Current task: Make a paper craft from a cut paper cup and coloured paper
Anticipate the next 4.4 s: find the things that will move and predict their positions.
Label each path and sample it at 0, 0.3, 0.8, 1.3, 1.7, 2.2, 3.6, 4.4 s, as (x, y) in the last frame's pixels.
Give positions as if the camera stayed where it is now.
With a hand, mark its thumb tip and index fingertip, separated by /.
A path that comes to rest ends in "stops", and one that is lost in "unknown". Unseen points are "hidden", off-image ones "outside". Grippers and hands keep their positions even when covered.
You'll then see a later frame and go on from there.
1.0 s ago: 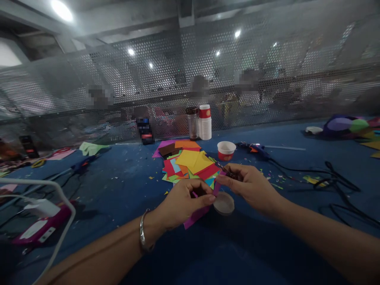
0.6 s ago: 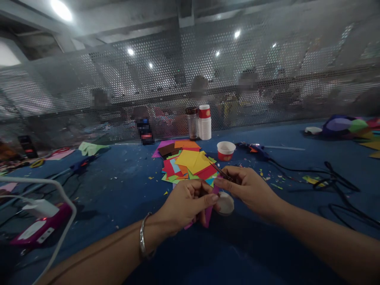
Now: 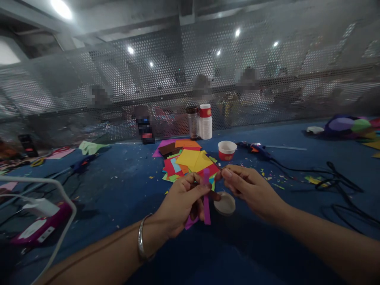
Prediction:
purple paper strip: (207, 198) (210, 198) (214, 201) (206, 179) (206, 182) (204, 179) (200, 176) (200, 178)
left hand: (216, 183)/(203, 186) (220, 185)/(205, 192) (225, 190)/(210, 197) (206, 182)/(205, 186) (208, 185)/(205, 190) (205, 181)/(203, 185) (208, 181)/(202, 178) (202, 176)/(202, 182)
right hand: (218, 171)/(223, 186) (215, 174)/(223, 194) (213, 178)/(225, 196) (212, 176)/(224, 193) (214, 177)/(225, 196) (214, 174)/(226, 194) (207, 193)/(215, 194) (213, 177)/(220, 193)

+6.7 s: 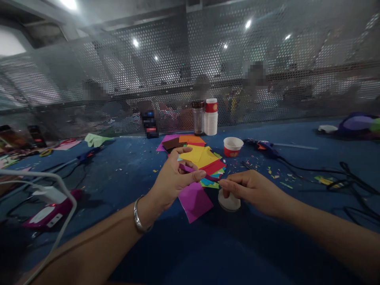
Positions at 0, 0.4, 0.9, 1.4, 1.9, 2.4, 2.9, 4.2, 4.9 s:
left hand: (209, 173)/(192, 151) (210, 174)/(197, 157) (205, 165)/(195, 164) (206, 166)/(197, 166) (209, 167)/(199, 168) (207, 167)/(197, 167) (207, 168)/(195, 162) (209, 172)/(199, 165) (212, 177)/(202, 169)
right hand: (216, 182)/(225, 202) (216, 183)/(225, 203) (218, 174)/(226, 196) (220, 172)/(226, 194) (220, 172)/(226, 194) (220, 174)/(227, 196) (217, 177)/(227, 200) (217, 180)/(227, 201) (215, 186)/(228, 205)

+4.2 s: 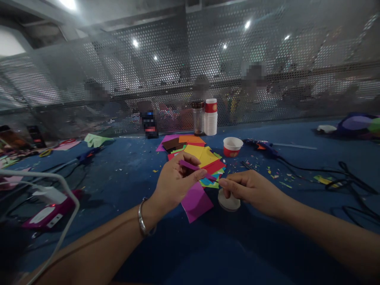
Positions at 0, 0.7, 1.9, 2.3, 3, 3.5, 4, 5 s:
purple paper strip: (198, 170) (199, 172) (215, 204) (213, 210) (221, 202) (227, 196) (225, 197) (223, 194)
dark-handled snips: hidden (217, 186) (230, 171) (231, 170) hidden hidden hidden hidden
left hand: (209, 172)/(198, 165) (212, 176)/(202, 169) (225, 213)/(219, 195) (230, 205)/(221, 194) (226, 182)/(211, 183) (227, 184)/(215, 187) (228, 185)/(214, 187) (220, 180)/(215, 177)
right hand: (217, 180)/(227, 201) (215, 186)/(228, 204) (215, 182)/(220, 184) (216, 182)/(222, 182) (217, 175)/(223, 187) (216, 180)/(223, 192) (217, 179)/(227, 194) (217, 175)/(228, 189)

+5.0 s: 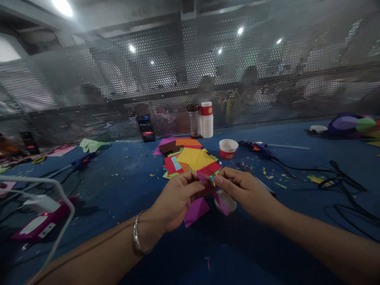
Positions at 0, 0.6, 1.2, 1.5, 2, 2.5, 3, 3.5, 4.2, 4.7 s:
purple paper strip: (217, 196) (225, 197) (227, 205) (227, 204) (228, 206) (221, 187) (215, 183) (213, 188) (206, 174) (211, 183)
second purple paper strip: hidden hidden hidden hidden hidden (195, 176) (190, 189) (191, 187) (193, 185) (195, 189)
left hand: (214, 183)/(210, 179) (218, 185)/(214, 189) (223, 190)/(217, 198) (225, 191)/(216, 197) (224, 190)/(211, 198) (209, 177)/(202, 177) (210, 194)/(204, 187) (216, 202)/(221, 180) (212, 188)/(212, 166) (214, 197)/(220, 172)
right hand: (212, 178)/(223, 192) (211, 182)/(221, 196) (210, 185)/(217, 199) (210, 186)/(217, 201) (211, 182)/(221, 201) (214, 174)/(228, 189) (214, 178)/(224, 183) (219, 169)/(225, 179) (211, 182)/(226, 195) (212, 184)/(221, 200)

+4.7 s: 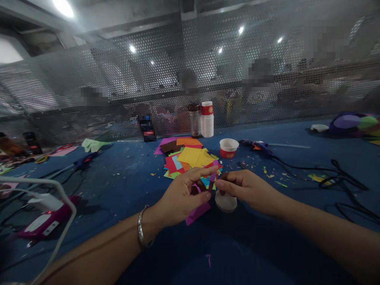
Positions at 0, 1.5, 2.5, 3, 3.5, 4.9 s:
purple paper strip: (211, 182) (207, 188) (210, 194) (202, 207) (202, 179) hidden
second purple paper strip: (196, 188) (192, 187) (194, 189) (195, 201) (202, 213) (202, 213)
dark-handled snips: hidden (235, 183) (252, 191) stops
clear ballpoint pen: (257, 180) (257, 180) (257, 180) (257, 180) (248, 172) (225, 213)
left hand: (215, 196)/(221, 170) (209, 196)/(205, 169) (213, 202)/(208, 171) (207, 217)/(205, 187) (199, 199)/(208, 183) (235, 279)/(237, 250)
right hand: (212, 182)/(222, 198) (240, 174)/(244, 183) (254, 172)/(246, 171) (249, 168)/(247, 174) (251, 166)/(243, 167) (219, 222)/(217, 225)

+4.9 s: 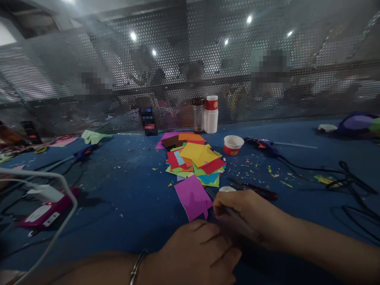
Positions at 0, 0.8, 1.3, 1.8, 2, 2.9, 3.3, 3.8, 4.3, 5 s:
purple paper strip: hidden (220, 216) (220, 217) (220, 217) (220, 217) (219, 215) (220, 209) (220, 202) (220, 194) (213, 187)
clear ballpoint pen: (235, 215) (247, 209) (266, 192) (271, 213) (267, 212) (265, 213) (246, 228) (259, 223) (257, 194) (279, 215)
left hand: (239, 279)/(240, 249) (239, 283)/(243, 249) outside/(242, 249) (240, 274)/(252, 244) outside/(245, 243) outside/(231, 242) (236, 276)/(225, 250) (215, 223)/(217, 207) (227, 206)/(219, 189) (229, 195)/(219, 187)
right hand: (223, 220)/(221, 224) (233, 207)/(233, 213) (236, 187)/(220, 181) (235, 209)/(232, 213) (231, 210)/(232, 213) (228, 204)/(226, 210) (229, 215)/(214, 215) (228, 206)/(223, 209) (227, 178)/(221, 180) (240, 193)/(233, 197)

